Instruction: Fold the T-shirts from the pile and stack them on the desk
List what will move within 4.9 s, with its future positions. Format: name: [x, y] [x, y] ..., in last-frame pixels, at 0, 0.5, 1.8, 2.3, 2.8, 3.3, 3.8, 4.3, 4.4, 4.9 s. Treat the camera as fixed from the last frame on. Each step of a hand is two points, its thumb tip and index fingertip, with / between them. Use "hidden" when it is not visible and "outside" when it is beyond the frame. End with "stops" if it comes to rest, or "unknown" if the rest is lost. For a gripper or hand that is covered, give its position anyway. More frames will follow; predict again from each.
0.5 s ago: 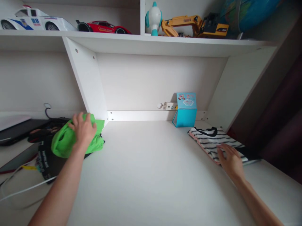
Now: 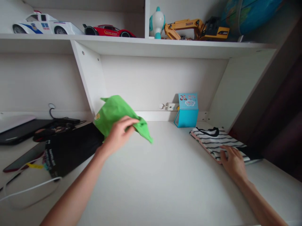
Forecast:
green T-shirt: [118, 117] [170, 157] [173, 162] [180, 129] [189, 135] [146, 174] [147, 169] [156, 158] [152, 154] [167, 148]
left hand: [132, 130]/[138, 125] [140, 147]/[143, 140] [145, 142]/[149, 136] [132, 105]/[131, 109] [103, 69]/[108, 69] [136, 142]/[136, 135] [137, 148]/[140, 142] [136, 136]/[139, 127] [152, 157]/[153, 142] [116, 119]/[113, 121]
right hand: [221, 152]/[219, 147] [218, 150]/[215, 147] [180, 132]/[179, 130] [221, 97]/[216, 92] [222, 77]/[227, 61] [158, 150]/[156, 146] [104, 216]/[111, 199] [149, 125]/[148, 120] [148, 121]/[146, 110] [215, 83]/[215, 82]

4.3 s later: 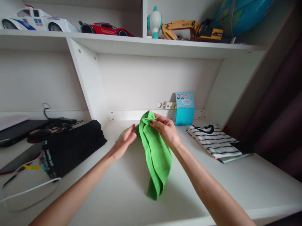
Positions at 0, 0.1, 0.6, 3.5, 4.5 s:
green T-shirt: [156, 154] [152, 150] [167, 143] [156, 157] [153, 167]
left hand: [136, 134]/[138, 126] [152, 154]/[152, 140] [116, 118]/[112, 120] [130, 132]/[131, 131] [134, 140]/[131, 132]
right hand: [148, 123]/[147, 118] [148, 119]/[145, 109] [210, 82]/[210, 82] unknown

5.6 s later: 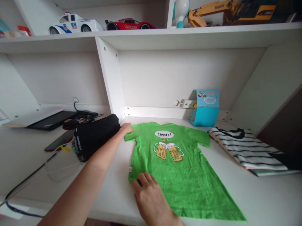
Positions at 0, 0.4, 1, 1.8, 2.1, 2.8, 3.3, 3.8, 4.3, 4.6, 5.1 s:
green T-shirt: [175, 166] [176, 164] [182, 166] [180, 164] [177, 168] [179, 166] [173, 167] [168, 168] [169, 166] [168, 167] [170, 172]
right hand: [137, 193]/[133, 190] [141, 192]/[134, 188] [163, 199]/[168, 201] [162, 199]/[163, 175] [196, 147]/[197, 143] [196, 124]/[196, 125] [180, 155]/[178, 147] [198, 191]/[191, 186] [185, 189]/[178, 169] [186, 197]/[179, 175] outside/[188, 191]

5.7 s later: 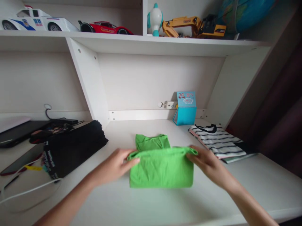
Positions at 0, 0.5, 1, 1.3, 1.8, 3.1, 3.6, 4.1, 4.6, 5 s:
green T-shirt: [159, 164] [155, 154] [163, 121] [166, 152] [168, 154] [216, 140] [219, 141] [222, 142] stops
black T-shirt with white print: [75, 148] [75, 148] [75, 148] [75, 148] [75, 148] [75, 148] [75, 148] [74, 146] [80, 144] [130, 157]
left hand: [136, 161]/[139, 158] [140, 139]/[138, 138] [143, 125]/[144, 123] [145, 166]/[151, 165] [157, 147]/[159, 144] [192, 138]/[198, 136] [191, 146]/[196, 134] [97, 131]/[94, 126] [104, 128]/[106, 128] [142, 163]/[145, 162]
right hand: [185, 155]/[183, 158] [164, 137]/[166, 137] [183, 122]/[186, 121] [199, 164]/[195, 163] [172, 177]/[166, 179] [229, 136]/[230, 134] unknown

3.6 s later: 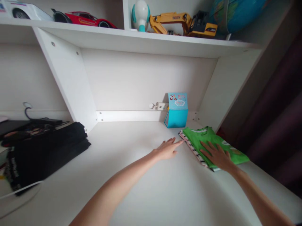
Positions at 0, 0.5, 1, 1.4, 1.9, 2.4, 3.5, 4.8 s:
black T-shirt with white print: [47, 154] [45, 154] [45, 153] [105, 168] [115, 171] [118, 185] [177, 202] [141, 178]
left hand: [177, 153]/[183, 141] [75, 136]/[73, 130] [80, 134]/[84, 133] [118, 175]/[123, 173] [125, 186]/[132, 152] [146, 144]/[152, 143] [116, 136]/[114, 136] [129, 155]/[130, 144]

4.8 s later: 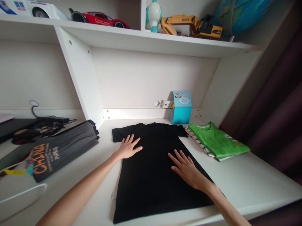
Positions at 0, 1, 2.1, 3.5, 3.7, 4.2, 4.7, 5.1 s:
black T-shirt with white print: [156, 168] [151, 161] [157, 169] [169, 166] [169, 166] [168, 168] stops
left hand: [142, 148]/[140, 139] [140, 142]/[137, 133] [132, 137]/[129, 130] [148, 119]/[147, 120] [146, 120]/[147, 122] [152, 138]/[149, 131] [154, 131]/[154, 130] [161, 134]/[159, 130]
right hand: [172, 168]/[169, 155] [148, 129]/[151, 125] [113, 219]/[108, 202] [164, 203]/[161, 201] [163, 204]/[160, 203] [154, 216]/[146, 209] [168, 144]/[166, 147] [181, 133]/[182, 134]

